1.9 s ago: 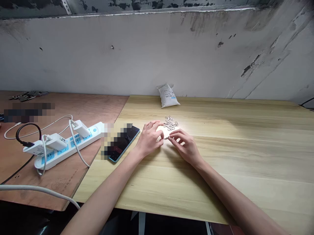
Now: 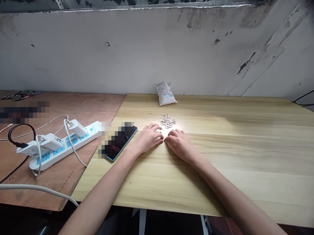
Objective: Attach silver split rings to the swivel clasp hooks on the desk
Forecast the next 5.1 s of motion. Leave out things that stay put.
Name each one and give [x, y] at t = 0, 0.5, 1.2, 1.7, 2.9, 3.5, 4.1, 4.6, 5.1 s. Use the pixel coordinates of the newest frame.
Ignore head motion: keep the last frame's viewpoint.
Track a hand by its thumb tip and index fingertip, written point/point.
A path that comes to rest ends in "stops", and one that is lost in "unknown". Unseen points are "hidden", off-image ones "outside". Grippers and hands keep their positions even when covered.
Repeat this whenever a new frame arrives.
silver swivel clasp hook: [164, 140] [167, 134] [168, 130] [168, 139] [168, 133] [170, 132] [168, 136] stops
left hand: [164, 140]/[163, 141] [166, 134]/[166, 135] [168, 129]/[170, 131] [168, 137]/[168, 137] [168, 133]/[165, 132] [166, 133]/[167, 133] [167, 133]/[170, 133] [169, 136]/[171, 136] [169, 138]/[170, 139]
right hand: [166, 140]/[165, 142] [169, 135]/[168, 138] [169, 133]/[168, 138] [169, 138]/[168, 141] [169, 136]/[169, 140] [173, 132]/[171, 136] [169, 136]/[167, 138] [171, 136]/[171, 140] [171, 136]/[171, 140]

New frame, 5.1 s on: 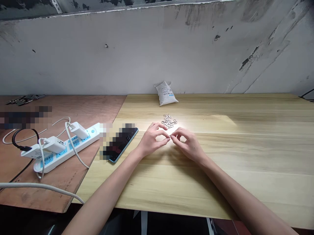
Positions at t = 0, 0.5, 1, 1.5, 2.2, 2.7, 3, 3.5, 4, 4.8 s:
left hand: [170, 139]/[170, 140] [169, 139]/[169, 141] [167, 136]/[167, 138] [166, 139]/[166, 140] [164, 137]/[165, 137] [168, 134]/[167, 138] [168, 136]/[168, 139] [167, 138]/[166, 140] [165, 136]/[166, 138] [165, 137]/[164, 139]
right hand: [172, 136]/[172, 141] [170, 136]/[170, 141] [169, 137]/[165, 136] [169, 138]/[168, 139] [170, 138]/[168, 140] [170, 138]/[168, 140] [170, 139]/[168, 142] [171, 140]/[166, 142] [169, 137]/[173, 137] [167, 137]/[168, 136]

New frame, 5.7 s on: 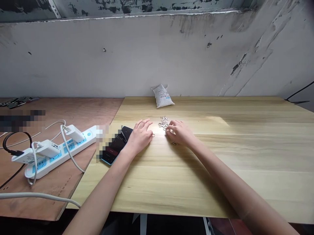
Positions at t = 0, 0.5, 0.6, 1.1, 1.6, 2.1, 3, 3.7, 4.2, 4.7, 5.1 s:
silver swivel clasp hook: hidden [161, 128] [161, 128] [162, 133] [162, 136] [162, 138] [163, 136] [164, 135] [160, 138] [166, 145] [167, 144]
silver split ring: hidden hidden hidden hidden hidden hidden hidden [161, 135] [158, 137] [151, 136] [151, 136]
left hand: [151, 134]/[151, 138] [155, 137]/[155, 138] [156, 138]/[156, 139] [156, 136]/[157, 135] [161, 137]/[162, 139] [159, 138]/[161, 139] [159, 136]/[160, 138] [160, 136]/[161, 138] [158, 138]/[159, 140] [150, 136]/[151, 138] [150, 136]/[153, 135]
right hand: [167, 131]/[168, 132] [165, 129]/[165, 130] [164, 129]/[164, 130] [165, 133]/[164, 136] [165, 135]/[165, 139] [165, 139]/[162, 137] [164, 136]/[166, 138] [167, 135]/[168, 138] [164, 139]/[159, 140] [168, 143]/[167, 143] [162, 125]/[163, 128]

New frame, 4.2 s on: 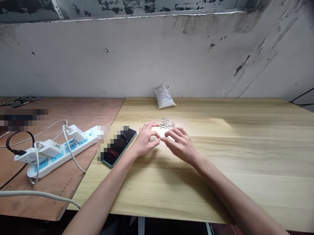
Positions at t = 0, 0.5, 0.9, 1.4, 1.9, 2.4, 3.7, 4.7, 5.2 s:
silver swivel clasp hook: [161, 139] [168, 146] [169, 146] [169, 146] [169, 146] [169, 146] hidden hidden hidden
silver split ring: [160, 138] [153, 137] stops
left hand: [159, 139]/[160, 141] [152, 137]/[152, 139] [152, 136]/[155, 135] [163, 136]/[165, 136] [167, 140]/[166, 141] [164, 137]/[165, 139] [164, 136]/[165, 136] [163, 138]/[164, 139] [157, 133]/[158, 135]
right hand: [166, 140]/[161, 141] [170, 144]/[168, 144] [164, 125]/[165, 129] [165, 135]/[167, 139] [166, 138]/[165, 140] [167, 137]/[166, 140] [168, 134]/[166, 138] [166, 136]/[165, 140] [166, 144]/[165, 147]

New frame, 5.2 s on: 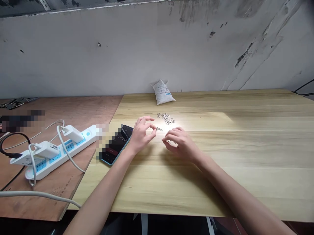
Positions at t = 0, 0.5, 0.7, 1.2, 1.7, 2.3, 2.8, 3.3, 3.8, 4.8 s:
silver swivel clasp hook: [159, 129] [163, 135] [164, 133] [162, 136] [164, 136] [175, 142] [159, 141] [172, 147] stops
silver swivel clasp hook: hidden hidden hidden hidden hidden hidden hidden [158, 115] [157, 114] [162, 107]
silver split ring: hidden hidden hidden hidden [163, 136] [173, 145] [157, 138] stops
left hand: [156, 130]/[156, 132] [161, 135]/[162, 136] [161, 134]/[162, 136] [160, 135]/[160, 137] [162, 135]/[162, 137] [172, 145]/[172, 147] [156, 137]/[157, 138] [156, 122]/[157, 121] [155, 114]/[156, 117] [162, 108]/[164, 108]
right hand: [165, 141]/[164, 144] [164, 136]/[163, 139] [167, 135]/[167, 136] [161, 145]/[163, 143] [165, 138]/[165, 141] [177, 151]/[180, 154] [162, 143]/[158, 145] [167, 136]/[169, 140] [170, 133]/[172, 138] [170, 133]/[173, 138]

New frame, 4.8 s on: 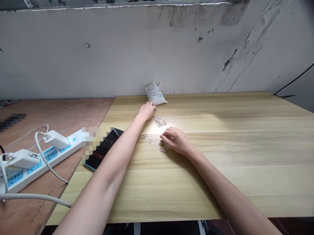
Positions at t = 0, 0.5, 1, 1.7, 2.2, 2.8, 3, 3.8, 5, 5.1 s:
silver swivel clasp hook: [155, 110] [145, 120] [154, 131] [157, 138] [153, 140] stops
left hand: [154, 110]/[156, 111] [145, 119]/[145, 121] [155, 131]/[155, 134] [157, 136]/[158, 138] [152, 135]/[152, 137] [154, 138]/[155, 140] [151, 137]/[152, 139] stops
right hand: [161, 136]/[164, 141] [161, 137]/[163, 142] [156, 132]/[153, 133] [158, 131]/[162, 142] [154, 139]/[154, 143] [154, 141]/[153, 145] [158, 139]/[155, 139] [160, 138]/[153, 138] [154, 139]/[155, 145] [153, 140]/[154, 145]

